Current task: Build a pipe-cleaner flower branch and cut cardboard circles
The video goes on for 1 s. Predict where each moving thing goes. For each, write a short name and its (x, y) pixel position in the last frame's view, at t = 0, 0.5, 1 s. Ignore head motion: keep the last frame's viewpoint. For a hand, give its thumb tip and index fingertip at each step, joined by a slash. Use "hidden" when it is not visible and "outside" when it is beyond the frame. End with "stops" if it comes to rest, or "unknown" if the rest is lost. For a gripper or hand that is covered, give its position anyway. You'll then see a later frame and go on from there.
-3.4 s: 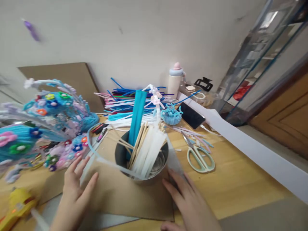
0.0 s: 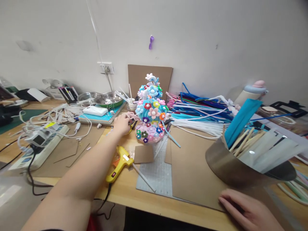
black pen: (132, 124) (130, 121) (191, 206)
left hand: (132, 125)/(131, 123) (128, 124)/(124, 126) (182, 208)/(179, 215)
right hand: (221, 203)/(220, 203) (222, 199)/(223, 206) (241, 229)/(216, 196)

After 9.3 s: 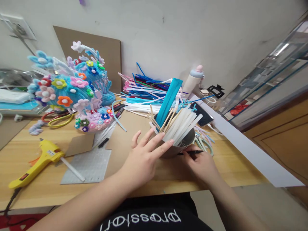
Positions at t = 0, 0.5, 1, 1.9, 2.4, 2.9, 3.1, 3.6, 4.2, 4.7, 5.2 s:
black pen: (192, 153) (197, 132) (188, 140) (166, 160) (166, 159) (185, 162) (180, 168) (139, 152) (136, 144) (138, 142) (144, 130)
left hand: (150, 156)/(172, 142) (150, 156)/(172, 143) (150, 156)/(172, 143) (150, 157)/(173, 143) (152, 157)/(173, 143) (149, 162)/(169, 150) (154, 170)/(164, 161) (142, 155)/(145, 154) (139, 150)/(141, 149) (142, 146)/(143, 144) (145, 134)/(147, 134)
right hand: (184, 151)/(183, 153) (186, 137)/(186, 140) (179, 120)/(178, 119) (162, 159)/(160, 158) (162, 159)/(159, 158) (176, 162)/(174, 161) (172, 169)/(170, 164) (179, 158)/(188, 144) (162, 135)/(171, 121) (167, 146)/(168, 123) unknown

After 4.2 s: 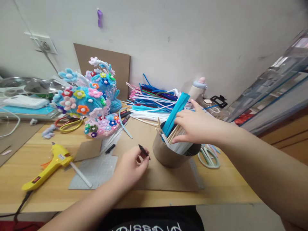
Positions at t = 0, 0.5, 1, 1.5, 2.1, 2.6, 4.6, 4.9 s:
black pen: (144, 151) (145, 149) (151, 137) (152, 146) (166, 163) (152, 148) hidden hidden
left hand: (146, 158)/(149, 156) (149, 154)/(150, 152) (151, 141)/(153, 141) (151, 150)/(155, 152) (165, 166)/(168, 168) (153, 152)/(156, 153) unknown
right hand: (169, 143)/(177, 129) (175, 155)/(174, 132) unknown

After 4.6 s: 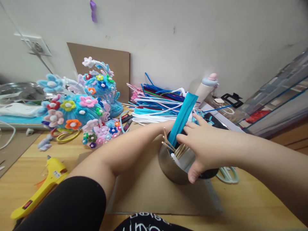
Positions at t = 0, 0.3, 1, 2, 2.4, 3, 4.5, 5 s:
black pen: hidden hidden (160, 136) outside (259, 133) (169, 133) (168, 133) hidden
right hand: (189, 183)/(174, 142) (189, 184)/(176, 142) (189, 182)/(181, 146) outside (267, 130)/(257, 129) (177, 113)/(174, 122) (169, 129)/(167, 131) (193, 133)/(188, 134)

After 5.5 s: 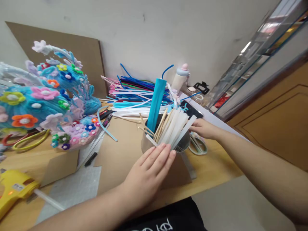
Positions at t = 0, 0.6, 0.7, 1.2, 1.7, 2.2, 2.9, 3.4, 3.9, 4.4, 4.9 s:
metal cup of sticks and glue sticks: (165, 138) (165, 138) (165, 138) (165, 138) (164, 139) (117, 133) (118, 157) (118, 159) (121, 164) (116, 167) (143, 134)
black pen: hidden (192, 150) (191, 152) (188, 164) (229, 163) (225, 168) (225, 170) (221, 169) (189, 179) (136, 196) (186, 158)
left hand: (161, 171)/(175, 154) (156, 171)/(176, 153) (156, 171)/(176, 153) (155, 172)/(176, 153) (170, 153)/(165, 157) (104, 161)/(107, 158) (110, 188)/(110, 186) (114, 189)/(113, 186) (54, 212)/(61, 203) (92, 225)/(102, 207) (104, 212)/(106, 189)

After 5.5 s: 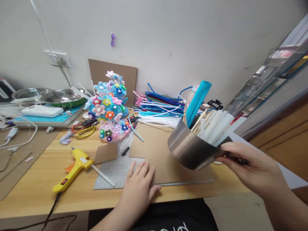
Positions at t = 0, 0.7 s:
metal cup of sticks and glue sticks: (196, 144) (163, 143)
black pen: (237, 158) (183, 154)
large brown cardboard sheet: (168, 157) (169, 170)
right hand: (218, 159)/(217, 154) (177, 154)/(174, 154)

